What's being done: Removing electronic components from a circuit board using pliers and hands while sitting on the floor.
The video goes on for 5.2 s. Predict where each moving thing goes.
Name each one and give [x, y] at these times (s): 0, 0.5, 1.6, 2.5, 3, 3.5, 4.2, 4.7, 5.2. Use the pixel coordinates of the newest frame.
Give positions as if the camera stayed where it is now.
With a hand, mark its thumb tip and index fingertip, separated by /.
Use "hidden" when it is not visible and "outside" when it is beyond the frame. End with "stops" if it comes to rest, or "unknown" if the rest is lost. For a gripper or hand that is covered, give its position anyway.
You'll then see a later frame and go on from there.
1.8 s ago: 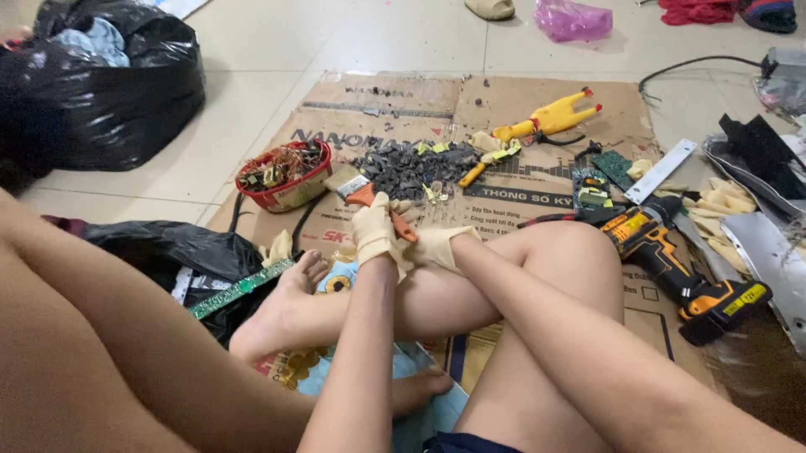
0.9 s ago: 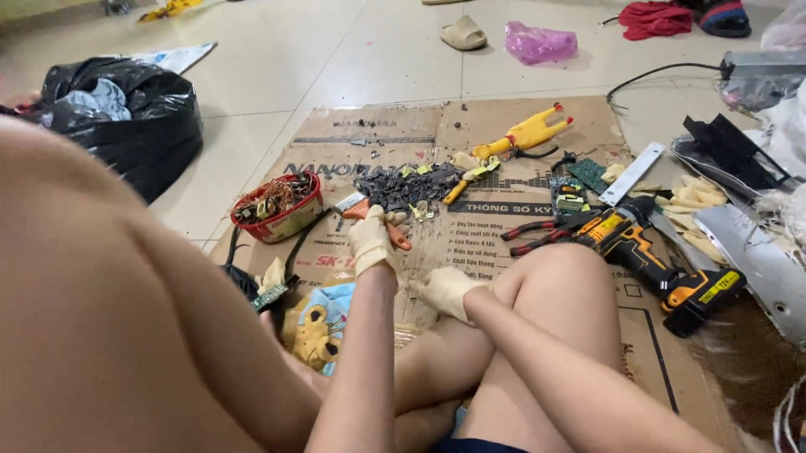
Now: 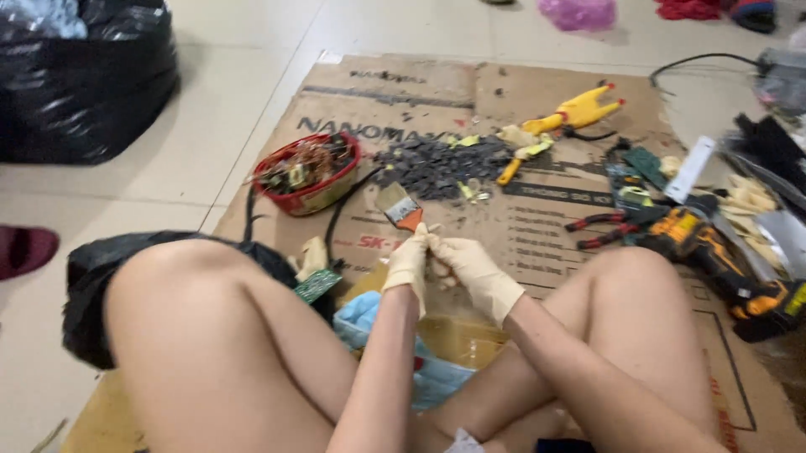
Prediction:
orange-handled paintbrush: [407, 218] [426, 180] [433, 190] [445, 204] [504, 179] [554, 159] [531, 206] [525, 191] [568, 174]
left hand: [449, 215]/[444, 234] [410, 239]/[412, 250] [411, 249]/[418, 254] [379, 253]/[375, 258] [379, 255]/[382, 257] [377, 263]/[377, 261] [383, 269]/[381, 265] [388, 272]/[389, 266] [389, 275]/[391, 264]
right hand: [430, 235]/[427, 254] [438, 195]/[445, 199] [444, 202]/[448, 200] [471, 214]/[471, 211] [543, 198]/[542, 194] [587, 179]/[587, 169] [535, 164]/[539, 176] [550, 140]/[548, 154] [614, 138]/[609, 149]

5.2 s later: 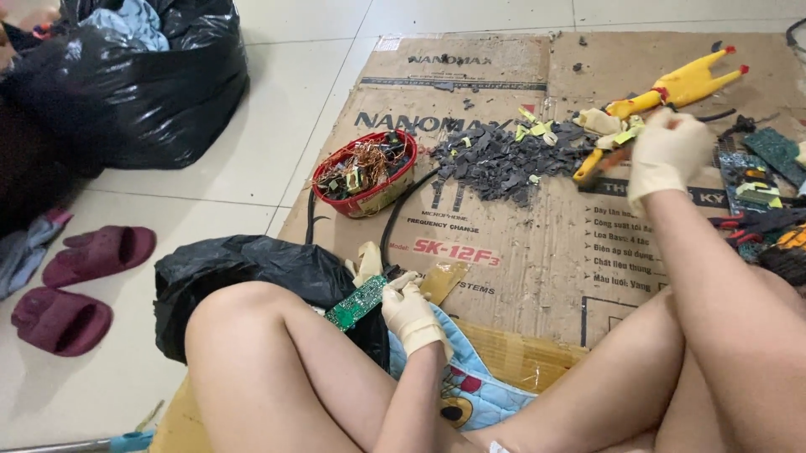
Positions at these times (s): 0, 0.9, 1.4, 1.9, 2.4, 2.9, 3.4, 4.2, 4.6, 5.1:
orange-handled paintbrush: [608, 161] [547, 202] [568, 188] [531, 264] [574, 208] [561, 210] stops
long circuit board with black cables: [355, 305] [355, 305] [355, 305] [352, 297] [318, 322] [338, 297] [330, 306] [474, 261] [456, 276] [471, 274]
left hand: [411, 287]/[413, 275] [403, 284]/[406, 276] [414, 291]/[416, 284] [402, 289]/[407, 278] [351, 280]/[345, 289] [345, 309]/[339, 294] [345, 293]/[355, 291] [488, 242]/[489, 227] [476, 235]/[469, 230] [389, 246]/[385, 251]
right hand: [665, 115]/[658, 128] [574, 193]/[575, 193] [590, 194]/[595, 185] [573, 254]/[571, 250] [630, 218]/[621, 224] [584, 241]/[622, 233] [588, 238]/[611, 232] [591, 239]/[596, 234] [592, 239]/[597, 233] [590, 245]/[593, 238]

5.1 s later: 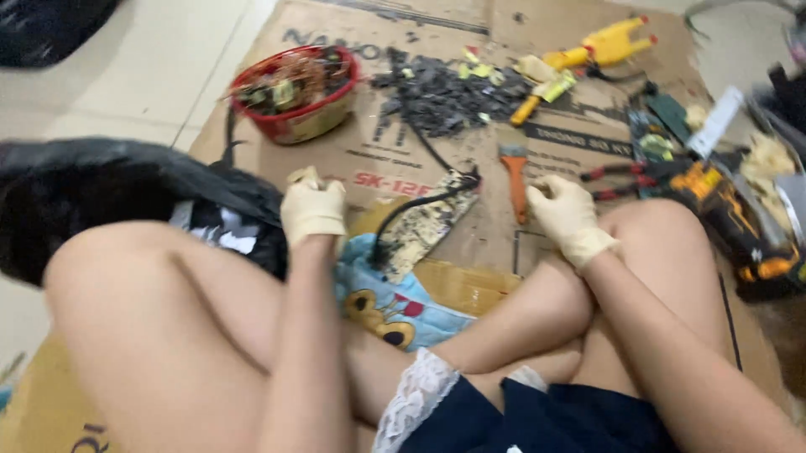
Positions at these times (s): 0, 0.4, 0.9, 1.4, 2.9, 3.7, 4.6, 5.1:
long circuit board with black cables: [426, 226] [426, 226] [426, 226] [426, 226] [426, 226] [424, 219] [445, 215] [439, 208]
open black plastic bag with metal scraps: [139, 201] [139, 201] [139, 201] [139, 201] [139, 201] [157, 191] [176, 204] [176, 204]
left hand: [334, 188]/[329, 196] [360, 169]/[356, 179] [380, 183]/[373, 192] [370, 186]/[368, 204] [361, 175]/[376, 194] [260, 199]/[228, 196] [452, 211]/[437, 183] [406, 196]/[411, 196]
right hand: [529, 192]/[531, 186] [497, 189]/[491, 188] [463, 192]/[461, 196] [489, 180]/[496, 184] [473, 204]/[470, 196] [441, 206]/[433, 186] [442, 182]/[445, 170] [485, 186]/[478, 176]

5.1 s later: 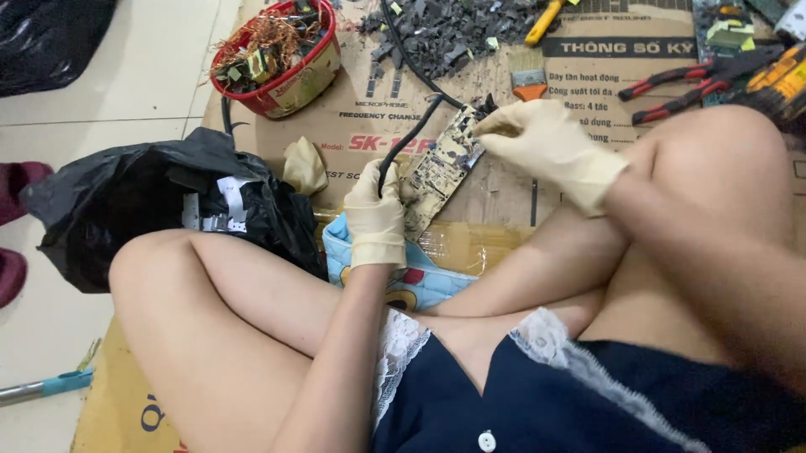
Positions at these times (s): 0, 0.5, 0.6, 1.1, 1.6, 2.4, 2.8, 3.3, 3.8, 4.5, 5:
orange-handled paintbrush: [529, 89] [529, 89] [529, 89] [529, 93] [522, 109] [458, 160] [430, 205] [531, 113] [529, 90] [534, 81] [532, 81]
long circuit board with black cables: [438, 174] [439, 173] [433, 176] [422, 166] [419, 169] [414, 169] [420, 164] [420, 166] [421, 157] [426, 157] [428, 159]
left hand: [394, 169]/[401, 167] [381, 176]/[382, 164] [369, 171]/[374, 158] [305, 182]/[317, 172] [308, 182]/[320, 171] [312, 187]/[321, 175] [324, 185]/[323, 176] [312, 187]/[331, 177] [358, 162]/[297, 130] [439, 148]/[435, 140] [421, 155]/[415, 149]
right hand: [486, 145]/[479, 133] [569, 82]/[595, 83] [548, 86]/[559, 86] [530, 109]/[545, 107] [517, 127]/[519, 151] [477, 175]/[476, 167] [461, 215]/[447, 195] [558, 127]/[558, 121] [552, 108]/[552, 95] stops

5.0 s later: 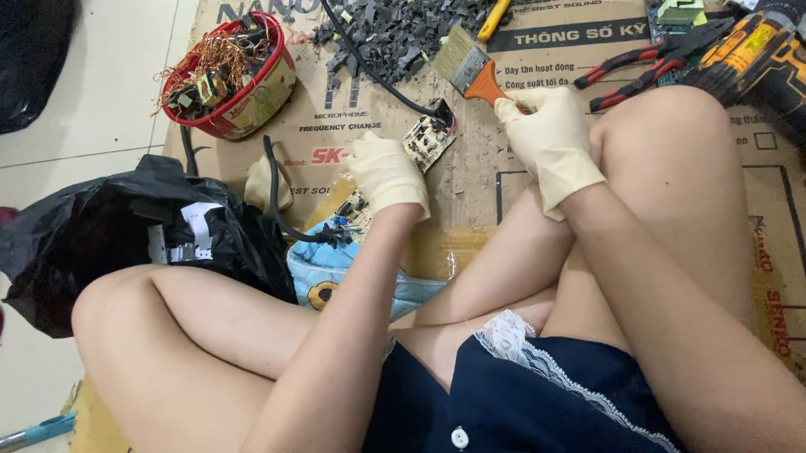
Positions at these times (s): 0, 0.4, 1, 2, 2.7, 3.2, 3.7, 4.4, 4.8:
orange-handled paintbrush: [482, 83] [478, 89] [475, 89] [462, 97] [503, 84] [465, 140] [449, 155] [477, 109] [483, 78]
long circuit board with black cables: [394, 170] [399, 177] [399, 177] [399, 177] [405, 181] [397, 186] [392, 185] [399, 179] [399, 178]
left hand: [388, 166]/[382, 161] [399, 167]/[387, 163] [406, 160]/[387, 143] [411, 165]/[395, 146] [351, 110]/[348, 102] [378, 202]/[354, 196] [393, 221]/[353, 209] [395, 219]/[357, 207] [392, 218]/[351, 210]
right hand: [504, 106]/[502, 96] [490, 106]/[493, 104] [494, 105]/[497, 102] [477, 112]/[477, 114] [511, 118]/[509, 79] [469, 124]/[470, 133] [456, 143]/[452, 151] [493, 100]/[489, 97] [485, 108]/[479, 75]

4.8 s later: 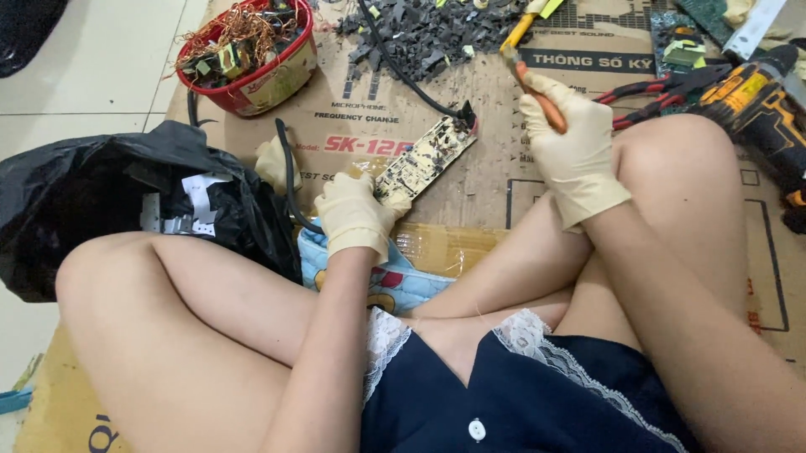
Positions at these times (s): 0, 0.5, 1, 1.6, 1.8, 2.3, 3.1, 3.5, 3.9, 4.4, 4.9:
orange-handled paintbrush: [526, 78] [472, 150] stops
long circuit board with black cables: [418, 167] [415, 163] [410, 165] [408, 175] [413, 170] [419, 170] [416, 167] [417, 161] [409, 157] [405, 157] [389, 169]
red and black pliers: [665, 92] [603, 101] [611, 99] [456, 163] [466, 175] [445, 190] [451, 203] [420, 203] [443, 172] [471, 149] [468, 137]
left hand: [408, 204]/[367, 191] [404, 200]/[365, 187] [412, 209]/[365, 182] [412, 211]/[371, 182] [416, 209]/[374, 183] [421, 207]/[380, 184] [424, 204]/[384, 182] [419, 205]/[382, 180] [401, 198]/[376, 183] [389, 209]/[370, 189] [350, 204]/[338, 173]
right hand: [529, 103]/[529, 72] [619, 66]/[638, 71] [612, 54]/[637, 36] [492, 195]/[489, 182] [503, 208]/[505, 185] [470, 221]/[487, 206] [458, 200]/[468, 203] [420, 196]/[438, 187] [474, 202]/[477, 201] [517, 165]/[522, 155] [518, 121]/[529, 98]

